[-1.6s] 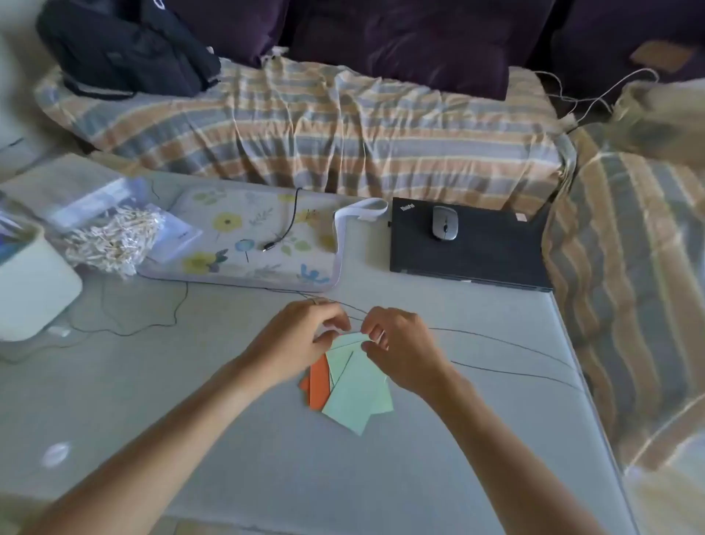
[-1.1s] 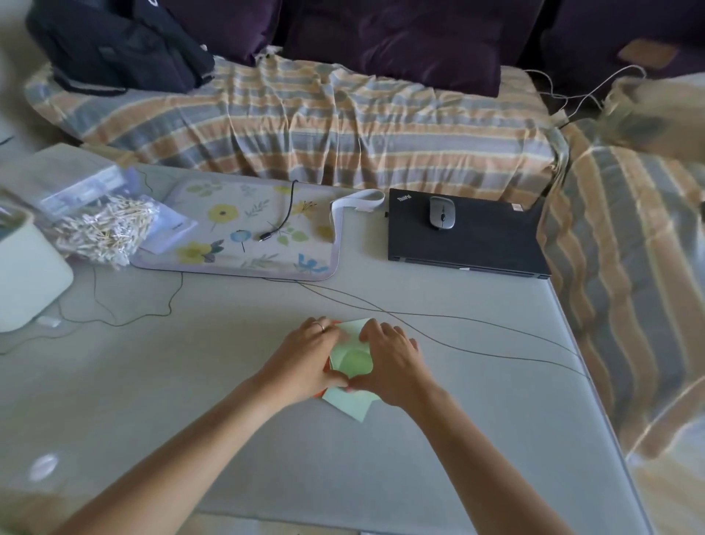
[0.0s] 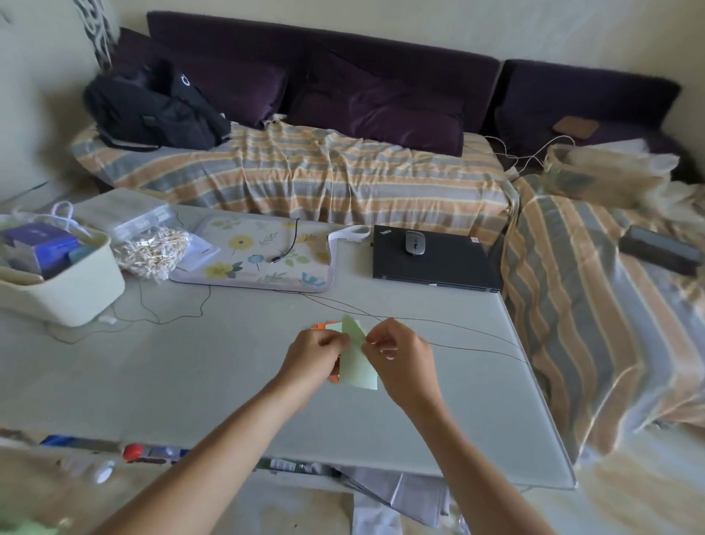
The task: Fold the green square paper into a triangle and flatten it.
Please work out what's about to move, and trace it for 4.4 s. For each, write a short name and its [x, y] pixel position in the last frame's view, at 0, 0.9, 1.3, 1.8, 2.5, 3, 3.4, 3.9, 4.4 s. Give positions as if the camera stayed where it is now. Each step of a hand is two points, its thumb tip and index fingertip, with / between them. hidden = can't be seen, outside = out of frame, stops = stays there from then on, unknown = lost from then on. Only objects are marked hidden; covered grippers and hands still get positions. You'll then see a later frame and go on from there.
light green square paper: [356, 355] [348, 356] [347, 336] [341, 332] [343, 332] [344, 329] [346, 329] [348, 328] [349, 322]
left hand: [343, 339]/[356, 348] [344, 344]/[350, 353] [343, 329]/[351, 330] [340, 322]/[351, 314] [348, 319]/[359, 317] [351, 313]/[358, 311] [352, 309]/[359, 309] [358, 309]/[358, 307] [355, 305]/[356, 301]
right hand: [368, 349]/[370, 346] [360, 336]/[365, 313] [361, 335]/[362, 321] [359, 331]/[360, 328] [362, 323]/[363, 324] [362, 319]/[363, 315] [365, 315]/[362, 318] [367, 311]/[363, 319] [372, 302]/[371, 310]

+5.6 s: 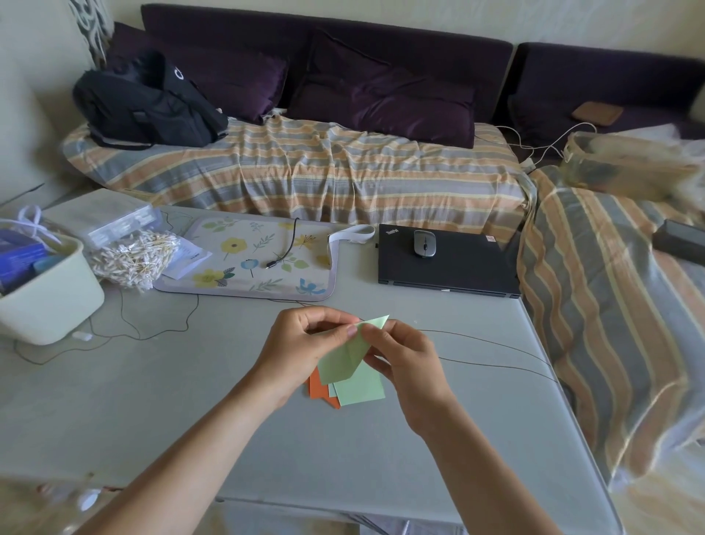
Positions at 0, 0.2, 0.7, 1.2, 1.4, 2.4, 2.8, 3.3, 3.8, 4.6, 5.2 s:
light green square paper: [347, 353] [345, 355] [344, 359] [355, 372] [354, 374] [346, 355] [346, 371] [342, 367] [345, 369] [363, 336] [354, 333]
left hand: [354, 326]/[356, 322] [354, 330]/[356, 323] [348, 333]/[348, 333] [354, 351]/[357, 352] [354, 353]/[357, 353] [339, 326]/[341, 330] [349, 330]/[346, 336] [337, 316]/[334, 323] [331, 329]/[330, 329] [356, 366]/[354, 362] [335, 332]/[336, 332]
right hand: [363, 329]/[367, 344] [374, 322]/[370, 336] [365, 333]/[356, 344] [376, 327]/[368, 337] [375, 328]/[367, 339] [363, 345]/[355, 351] [351, 336]/[351, 349] [350, 339]/[347, 350] [358, 345]/[358, 354] [367, 342]/[376, 341] [358, 341]/[356, 342]

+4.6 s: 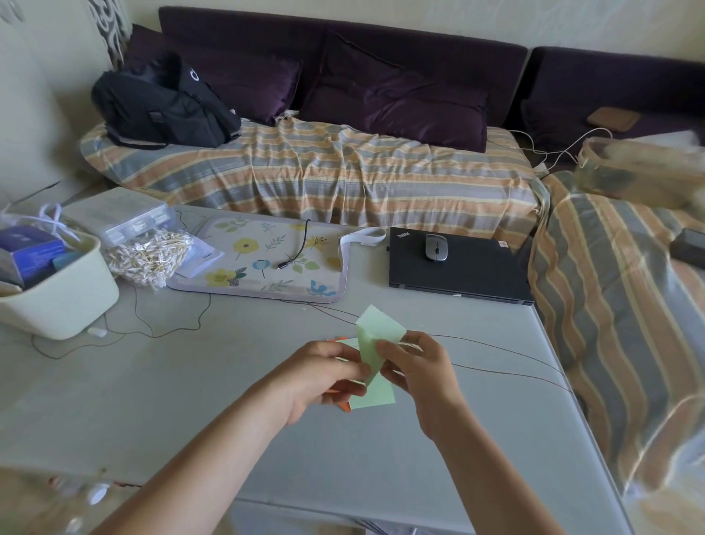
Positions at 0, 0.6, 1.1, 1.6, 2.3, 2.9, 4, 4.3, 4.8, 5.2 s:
light green square paper: [376, 340] [368, 337] [368, 335] [364, 345] [362, 354] [366, 371] [363, 365] stops
left hand: [369, 370]/[367, 366] [348, 335]/[349, 335] [344, 329]/[348, 333] [355, 335]/[359, 335] [354, 334]/[353, 336] [360, 335]/[363, 339] [358, 341]/[356, 334] [361, 342]/[348, 341] [368, 342]/[361, 336] [364, 341]/[360, 337]
right hand: [380, 346]/[388, 345] [372, 345]/[369, 345] [374, 342]/[371, 334] [381, 345]/[365, 337] [377, 332]/[368, 342] [366, 340]/[365, 353] [365, 350]/[364, 355] [373, 348]/[371, 353] [366, 344]/[368, 351] [368, 346]/[369, 353]

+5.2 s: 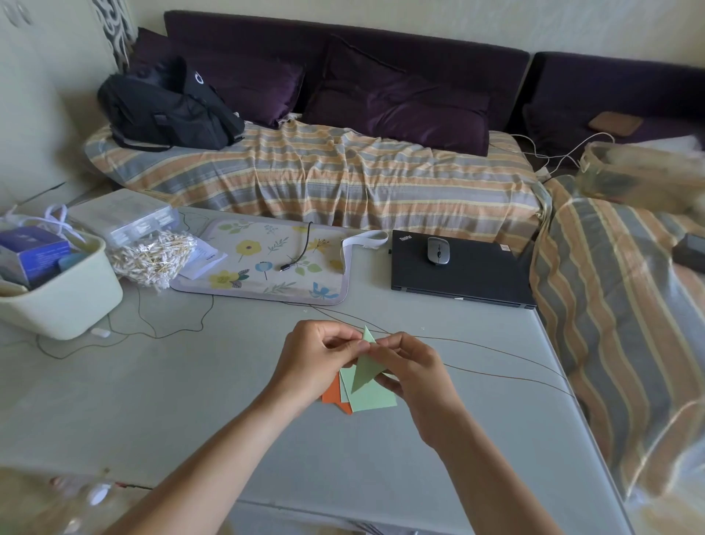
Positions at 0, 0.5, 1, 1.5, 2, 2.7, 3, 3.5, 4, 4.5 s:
light green square paper: [367, 364] [370, 375] [376, 363] [367, 353] [378, 354] [378, 354] [371, 348] [373, 344] [379, 355] [365, 353]
left hand: [366, 343]/[363, 340] [371, 351]/[372, 356] [366, 351]/[372, 367] [356, 341]/[358, 359] [360, 358]/[362, 371] [362, 353]/[366, 360] [344, 357]/[362, 363] [371, 363]/[371, 345] [374, 357]/[379, 343] [360, 348]/[358, 339]
right hand: [370, 349]/[372, 355] [374, 340]/[373, 345] [385, 334]/[382, 339] [370, 348]/[371, 355] [372, 351]/[371, 357] [395, 330]/[375, 341] [384, 354]/[382, 350] [385, 353]/[373, 355] [383, 335]/[368, 347] [375, 352]/[364, 347]

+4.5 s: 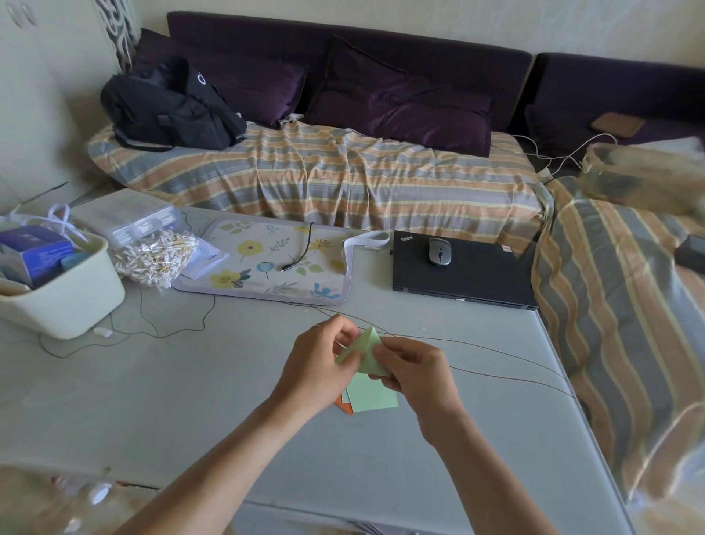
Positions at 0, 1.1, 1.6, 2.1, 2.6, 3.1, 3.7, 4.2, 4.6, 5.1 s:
light green square paper: [367, 353] [364, 378] [369, 371] [373, 360] [368, 355] [366, 347] [371, 364] [371, 371] [368, 375] [368, 378]
left hand: [361, 349]/[359, 339] [342, 359]/[355, 352] [350, 359]/[353, 347] [357, 355]/[353, 347] [346, 349]/[345, 342] [344, 339]/[348, 339] [371, 355]/[366, 361] [353, 351]/[358, 357] [358, 352]/[363, 360] [358, 356]/[361, 363]
right hand: [376, 352]/[366, 347] [364, 365]/[362, 360] [382, 340]/[353, 354] [378, 357]/[380, 339] [389, 364]/[367, 354] [376, 356]/[378, 344] [367, 353]/[371, 358] [379, 353]/[375, 358] [379, 357]/[374, 362] [379, 360]/[377, 365]

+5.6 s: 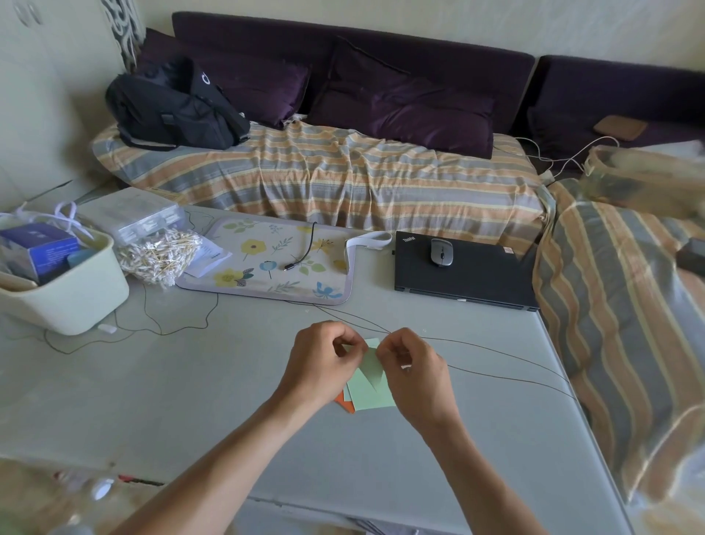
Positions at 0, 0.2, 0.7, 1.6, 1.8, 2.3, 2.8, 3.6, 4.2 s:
left hand: [358, 345]/[364, 351] [358, 349]/[366, 356] [359, 354]/[365, 355] [361, 350]/[364, 354] [355, 350]/[361, 357] [361, 360]/[363, 365] [362, 349]/[366, 356] [359, 344]/[364, 348] [362, 358]/[360, 357]
right hand: [387, 352]/[386, 357] [379, 354]/[378, 360] [382, 356]/[382, 363] [374, 356]/[379, 363] [375, 364]/[374, 368] [386, 365]/[379, 369] [391, 355]/[384, 361] [386, 357]/[385, 359] [381, 358]/[380, 364]

